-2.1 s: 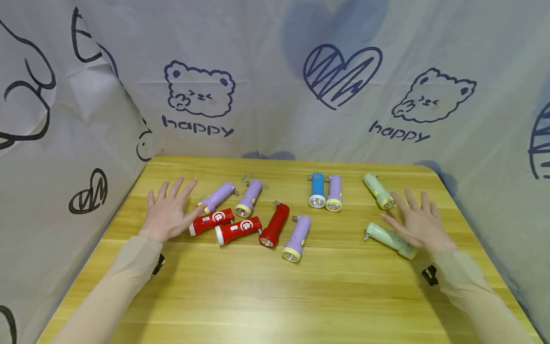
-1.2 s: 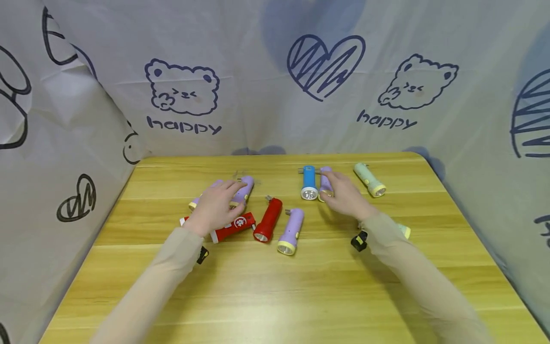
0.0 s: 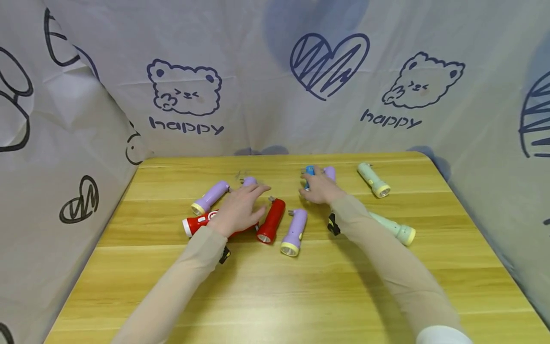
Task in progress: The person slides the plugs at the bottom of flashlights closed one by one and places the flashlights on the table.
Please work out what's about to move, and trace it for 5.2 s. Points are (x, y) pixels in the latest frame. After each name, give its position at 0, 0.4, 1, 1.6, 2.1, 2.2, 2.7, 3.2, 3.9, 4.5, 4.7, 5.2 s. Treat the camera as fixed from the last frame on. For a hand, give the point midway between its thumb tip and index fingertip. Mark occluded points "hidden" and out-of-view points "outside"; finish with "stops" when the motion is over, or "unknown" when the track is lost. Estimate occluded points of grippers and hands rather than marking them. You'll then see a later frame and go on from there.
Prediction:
blue flashlight: (309, 181) (307, 179) (304, 184) (305, 179) (304, 188) (304, 191) (299, 205) (300, 209) stops
left hand: (267, 196) (266, 195) (262, 193) (257, 187) (260, 181) (262, 181) (277, 187) (281, 187) (283, 194) stops
right hand: (297, 182) (293, 186) (293, 187) (301, 172) (296, 186) (296, 188) (294, 199) (293, 205) (293, 210) stops

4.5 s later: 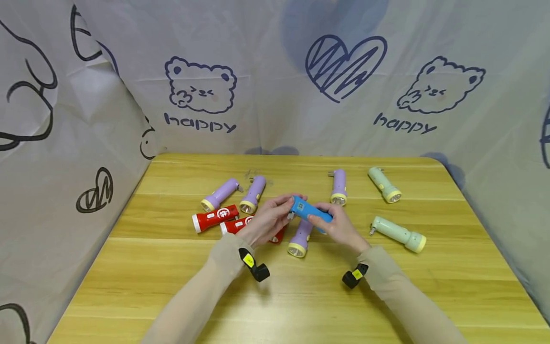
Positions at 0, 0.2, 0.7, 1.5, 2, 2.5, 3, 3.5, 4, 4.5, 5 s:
blue flashlight: (311, 213) (312, 213) (311, 214) (310, 215) (312, 216) (311, 220) (311, 223) (309, 227) (322, 215) (353, 183) (360, 181)
left hand: (295, 197) (296, 196) (296, 196) (293, 197) (294, 203) (292, 203) (292, 203) (292, 203) (286, 201) (276, 202) (275, 202)
right hand: (303, 212) (304, 212) (304, 214) (305, 213) (306, 216) (304, 219) (306, 218) (306, 227) (319, 217) (345, 185) (353, 183)

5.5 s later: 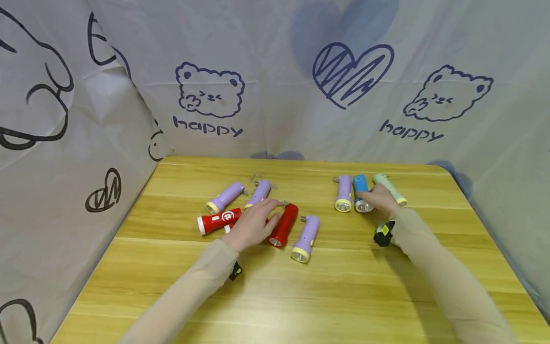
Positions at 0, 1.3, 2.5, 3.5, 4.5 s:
purple flashlight with yellow rim: (344, 193) (344, 193) (342, 191) (334, 192) (325, 192)
right hand: (355, 195) (356, 194) (327, 190) (319, 197) (314, 192)

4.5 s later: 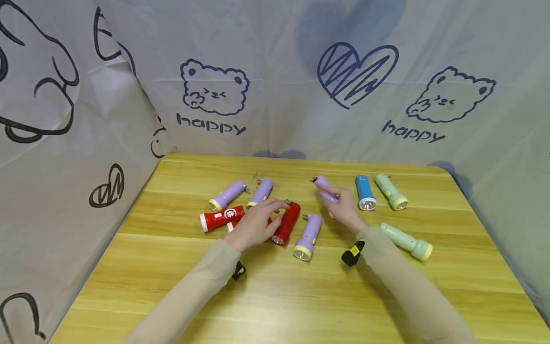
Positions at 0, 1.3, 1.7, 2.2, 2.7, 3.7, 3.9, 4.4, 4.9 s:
purple flashlight with yellow rim: (327, 191) (324, 221) (321, 224) (319, 224) (319, 223) (317, 222) stops
left hand: (284, 210) (287, 199) (295, 199) (299, 204) stops
right hand: (316, 191) (315, 216) (312, 224) (311, 223) (313, 224) (312, 221) stops

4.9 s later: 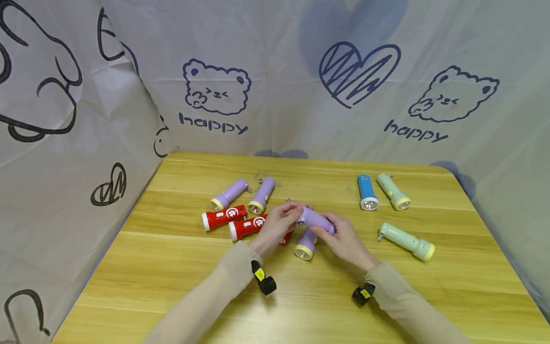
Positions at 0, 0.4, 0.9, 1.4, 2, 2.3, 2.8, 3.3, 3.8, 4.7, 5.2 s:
purple flashlight with yellow rim: (315, 222) (313, 222) (315, 222) (320, 224) (319, 232) (320, 235) (320, 238) (321, 234) (330, 214) (337, 184) (338, 183)
left hand: (303, 205) (301, 203) (302, 204) (303, 209) (301, 212) (299, 213) (301, 214) (299, 208) (292, 208) (290, 212) (289, 212)
right hand: (309, 220) (307, 222) (309, 221) (314, 224) (311, 230) (312, 233) (316, 241) (317, 235) (324, 215) (326, 187) (330, 188)

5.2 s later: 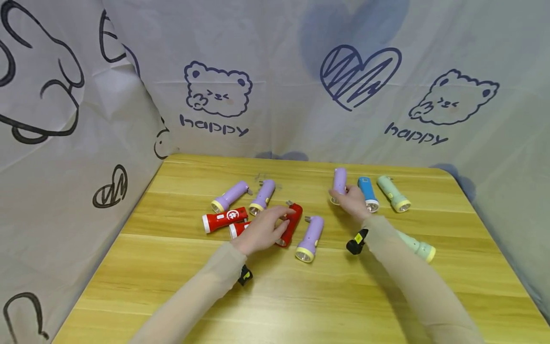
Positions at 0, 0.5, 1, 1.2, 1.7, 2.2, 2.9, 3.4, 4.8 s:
left hand: (290, 214) (291, 216) (292, 216) (291, 216) (291, 217) (293, 217) (294, 216) (312, 216) (351, 229)
right hand: (331, 190) (330, 195) (332, 194) (333, 193) (333, 195) (334, 196) (338, 191) (365, 193) (375, 198)

